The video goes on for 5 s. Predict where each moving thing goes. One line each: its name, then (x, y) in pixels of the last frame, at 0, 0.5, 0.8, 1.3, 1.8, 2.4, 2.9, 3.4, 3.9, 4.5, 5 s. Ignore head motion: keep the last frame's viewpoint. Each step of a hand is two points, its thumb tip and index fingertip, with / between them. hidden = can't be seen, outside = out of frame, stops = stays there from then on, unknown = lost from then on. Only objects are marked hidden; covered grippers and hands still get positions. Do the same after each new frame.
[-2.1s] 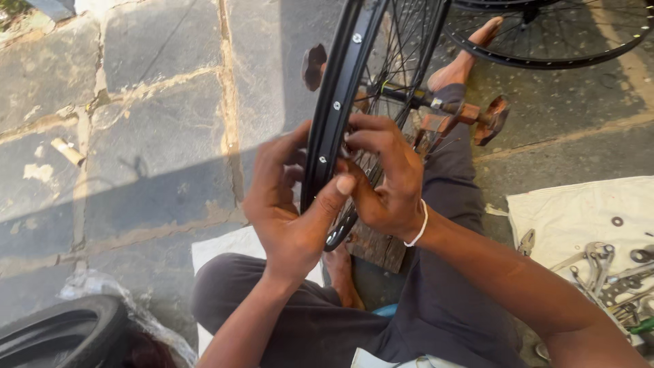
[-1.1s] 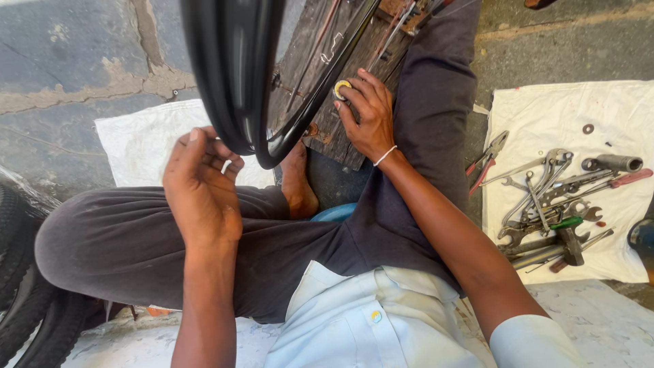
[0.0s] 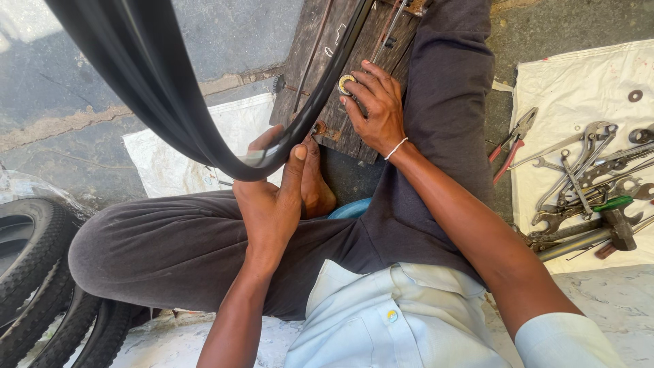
black spoked bicycle wheel: (220, 72) (220, 70) (241, 56) outside outside outside outside outside outside outside (279, 32)
round yellow spoke wrench: (347, 85) (348, 85) (343, 97) (332, 78) (295, 13) (291, 20) (288, 24) (285, 33) (282, 42) (341, 70) (355, 76)
left hand: (302, 151)/(279, 128) (296, 152)/(274, 135) (251, 197)/(201, 156) (279, 91)/outside (287, 78)/outside (274, 67)/outside (274, 118)/outside (281, 103)/(215, 39) (279, 96)/(203, 2) unknown
right hand: (344, 99)/(347, 86) (345, 99)/(347, 87) (337, 113)/(344, 94) (265, 59)/outside (202, 5)/outside outside (280, 63)/outside (280, 79)/(208, 1) (243, 44)/outside outside (354, 93)/(355, 77)

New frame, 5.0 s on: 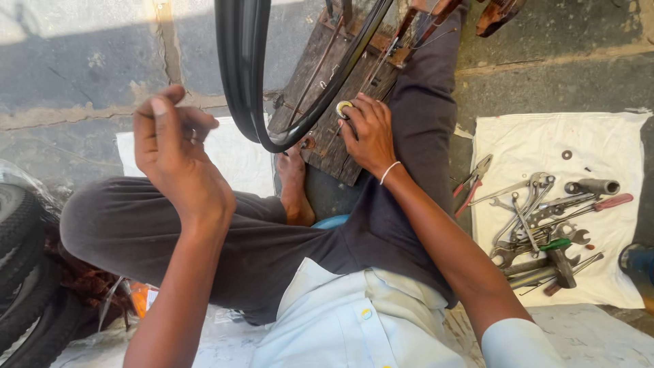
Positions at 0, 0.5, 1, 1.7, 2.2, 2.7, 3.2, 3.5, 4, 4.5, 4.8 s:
black spoked bicycle wheel: (291, 56) (253, 85) (245, 87) (234, 86) (266, 71) outside outside outside outside outside outside
round yellow spoke wrench: (344, 109) (340, 113) (340, 113) (338, 114) (328, 128) (306, 13) (305, 15) (304, 16) (302, 17) hidden hidden
left hand: (159, 110)/(176, 103) (220, 137)/(223, 137) (289, 168)/(262, 121) (291, 154)/(273, 139) (251, 172)/(208, 134) (288, 85)/(243, 2) (308, 89)/(262, 17) (305, 96)/(255, 17) (293, 90)/(241, 6) (302, 101)/(262, 41) (300, 106)/(256, 25)
right hand: (342, 123)/(344, 110) (337, 124)/(339, 113) (336, 124)/(339, 114) (336, 125)/(337, 115) (326, 144)/(331, 128) (293, 29)/outside (291, 40)/outside (291, 39)/outside (296, 36)/outside (329, 79)/(308, 65) (260, 28)/outside

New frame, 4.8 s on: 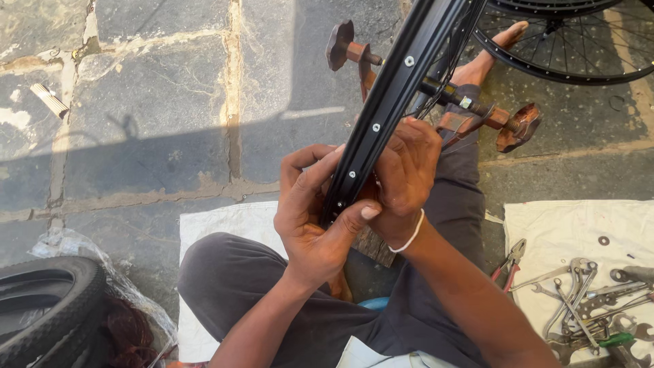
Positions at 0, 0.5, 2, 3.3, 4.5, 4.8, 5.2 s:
black spoked bicycle wheel: (407, 87) (406, 87) (382, 165) (329, 171) (318, 177) (332, 170) (377, 185)
left hand: (371, 214)/(342, 159) (372, 204)/(340, 152) (365, 143)/(357, 114) (293, 224)/(302, 223) (349, 240)/(331, 224) (333, 241)/(315, 225) (328, 191)/(305, 168)
right hand: (345, 162)/(362, 138) (378, 196)/(355, 140) (475, 128)/(473, 124) (376, 190)/(393, 212) stops

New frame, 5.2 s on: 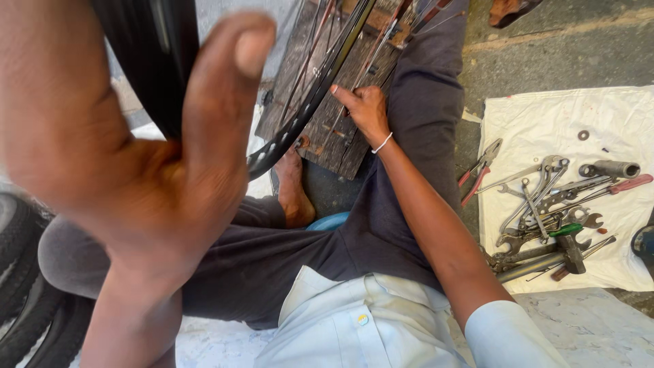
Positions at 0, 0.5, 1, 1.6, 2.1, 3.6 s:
black spoked bicycle wheel: (286, 82) (234, 83) (261, 71) outside outside hidden
left hand: (200, 98)/(143, 58) (280, 163)/(260, 145) (237, 190)/(210, 164) (270, 121)/(199, 53) (288, 81)/outside unknown
right hand: (334, 89)/(353, 114) (336, 88)/(355, 114) (345, 95)/(363, 106) (267, 103)/(214, 26) (271, 16)/outside outside

